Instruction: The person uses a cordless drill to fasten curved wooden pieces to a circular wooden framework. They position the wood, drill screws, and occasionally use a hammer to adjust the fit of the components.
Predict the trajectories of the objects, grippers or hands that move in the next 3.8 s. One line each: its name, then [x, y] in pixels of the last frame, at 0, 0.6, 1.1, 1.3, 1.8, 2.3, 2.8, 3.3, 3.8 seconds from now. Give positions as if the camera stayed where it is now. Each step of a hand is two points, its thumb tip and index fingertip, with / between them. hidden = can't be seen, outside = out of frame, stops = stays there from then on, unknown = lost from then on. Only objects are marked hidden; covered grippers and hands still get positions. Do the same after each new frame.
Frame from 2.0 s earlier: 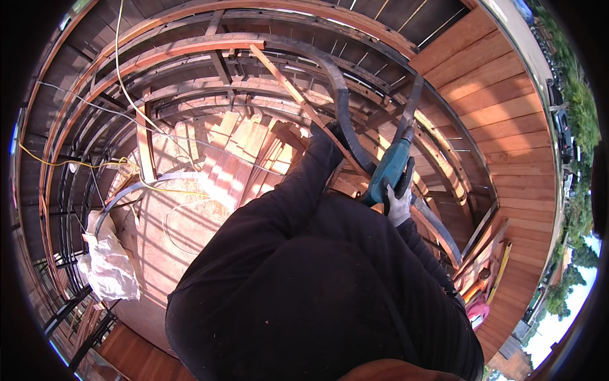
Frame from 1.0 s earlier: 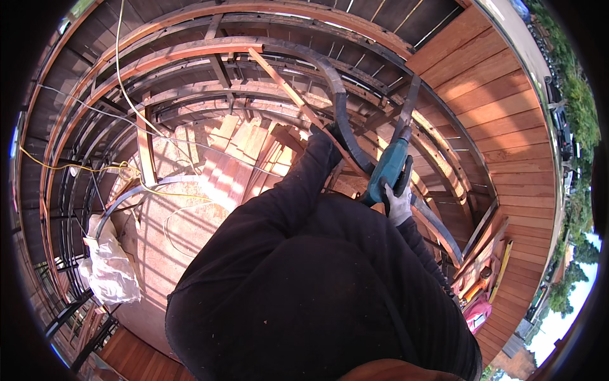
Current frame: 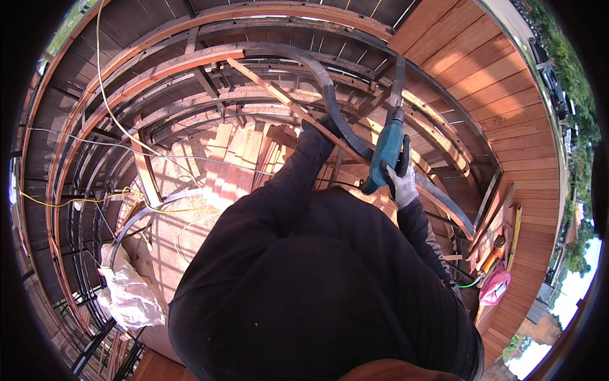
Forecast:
left hand: [313, 112]/[329, 112] [347, 166]/[350, 174] [324, 119]/[320, 132] [311, 115]/[307, 107] [288, 113]/[280, 104] [320, 111]/[311, 107] [321, 109]/[313, 109] [267, 102]/[267, 108] [445, 203]/[447, 209]
right hand: [383, 169]/[407, 138] [388, 165]/[400, 150] [416, 195]/[418, 189] [469, 229]/[467, 230] [492, 282]/[493, 281] [496, 278]/[492, 281] [493, 288]/[493, 287] [498, 290]/[498, 287] [460, 243]/[468, 234]

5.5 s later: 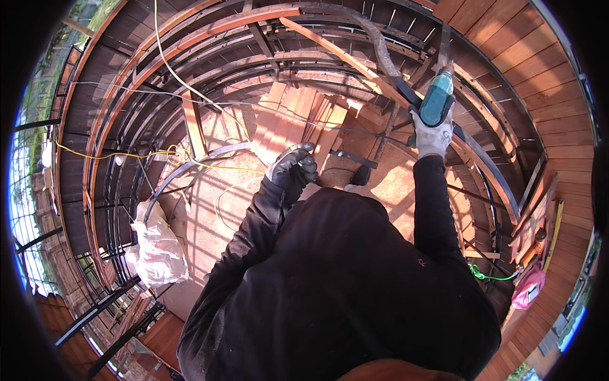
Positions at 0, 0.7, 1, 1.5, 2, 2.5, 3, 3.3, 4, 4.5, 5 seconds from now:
teal electric drill: [438, 98] [399, 174] [336, 219] [299, 201] [279, 189] [286, 179] [341, 159] [355, 157] [357, 154] [348, 153] [344, 148]
small metal screws: [303, 157] [223, 137] [274, 129] [324, 99] [311, 98] [331, 105] hidden hidden hidden hidden hidden
left hand: [298, 151]/[308, 145] [218, 137]/[231, 130] [265, 125]/[278, 126] [316, 88]/[326, 96] [310, 80]/[317, 93] [334, 93]/[341, 101] [387, 109]/[391, 116] [395, 111]/[399, 118] [395, 108]/[398, 116] [387, 102]/[390, 111] [383, 99]/[386, 107]
right hand: [414, 113]/[454, 100] [395, 214]/[409, 171] [329, 252]/[360, 213] [281, 238]/[327, 201] [254, 217]/[307, 198] [259, 201]/[309, 195] [316, 171]/[351, 175] [330, 169]/[366, 172] [333, 165]/[368, 169] [322, 164]/[357, 168] [319, 159]/[354, 160]

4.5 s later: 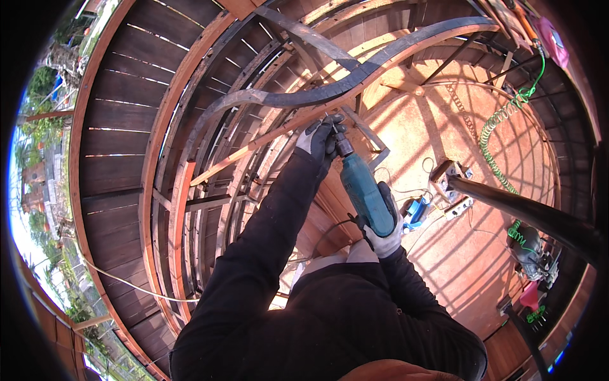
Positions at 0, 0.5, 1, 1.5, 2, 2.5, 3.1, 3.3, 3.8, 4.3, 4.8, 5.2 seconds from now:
teal electric drill: [365, 193] [358, 194] [353, 195] [351, 194] [350, 195] [349, 193] [350, 192] [350, 192] [349, 192] [347, 188] stops
left hand: [327, 119]/[339, 119] [322, 122]/[333, 122] [295, 133]/[279, 86] [294, 125]/[282, 88] stops
right hand: [362, 226]/[383, 188] [355, 226]/[375, 187] [349, 225]/[369, 190] [346, 223]/[369, 187] [343, 222]/[366, 188] [347, 219]/[368, 184] [349, 218]/[370, 184] [348, 218]/[369, 184] [346, 219]/[367, 186] [343, 214]/[363, 180] [342, 224]/[364, 174] [346, 217]/[364, 190]

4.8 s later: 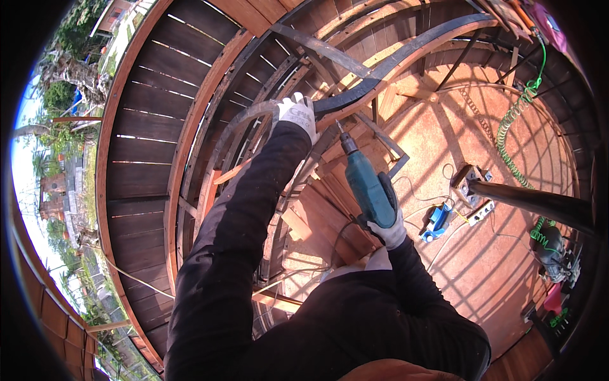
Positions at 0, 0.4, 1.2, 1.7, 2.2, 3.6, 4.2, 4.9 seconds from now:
left hand: [317, 134]/[302, 97] [317, 133]/[302, 98] [316, 133]/[302, 99] [316, 136]/[303, 102] [315, 135]/[303, 103] [320, 136]/[304, 103] [314, 119]/[303, 98] [316, 85]/[307, 89]
right hand: [364, 225]/[384, 177] [368, 221]/[384, 195] [371, 225]/[383, 193] [372, 230]/[389, 198] [368, 228]/[387, 193] [369, 220]/[387, 184] stops

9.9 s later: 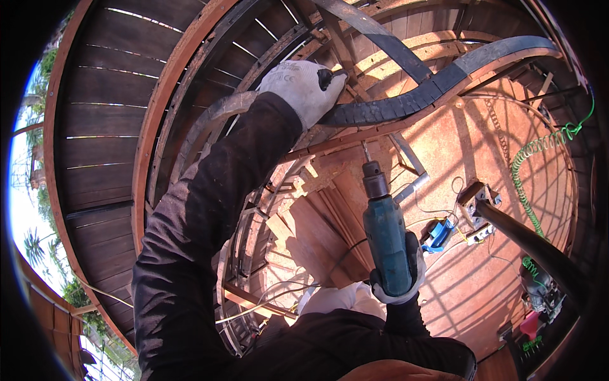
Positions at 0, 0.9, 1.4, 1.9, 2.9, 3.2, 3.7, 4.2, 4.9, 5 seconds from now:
teal electric drill: [387, 243] [389, 240] [389, 240] [391, 241] [384, 243] [380, 237] [424, 297] [451, 262] [443, 286] [443, 291]
left hand: [341, 79]/[325, 84] [347, 89]/[328, 84] [337, 147]/[331, 91] [338, 145]/[334, 95] [339, 149]/[337, 101] [338, 142]/[335, 95] [332, 74]/[320, 62] [351, 283]/[355, 274] [321, 305]/[321, 292] [315, 302]/[315, 290]
right hand: [372, 277]/[415, 241] [377, 274]/[414, 233] [379, 274]/[412, 234] [378, 274]/[415, 242] [375, 271]/[409, 250] [365, 273]/[404, 241] [412, 325]/[434, 295] [453, 289]/[462, 252] [455, 310]/[457, 263] [453, 314]/[457, 269]

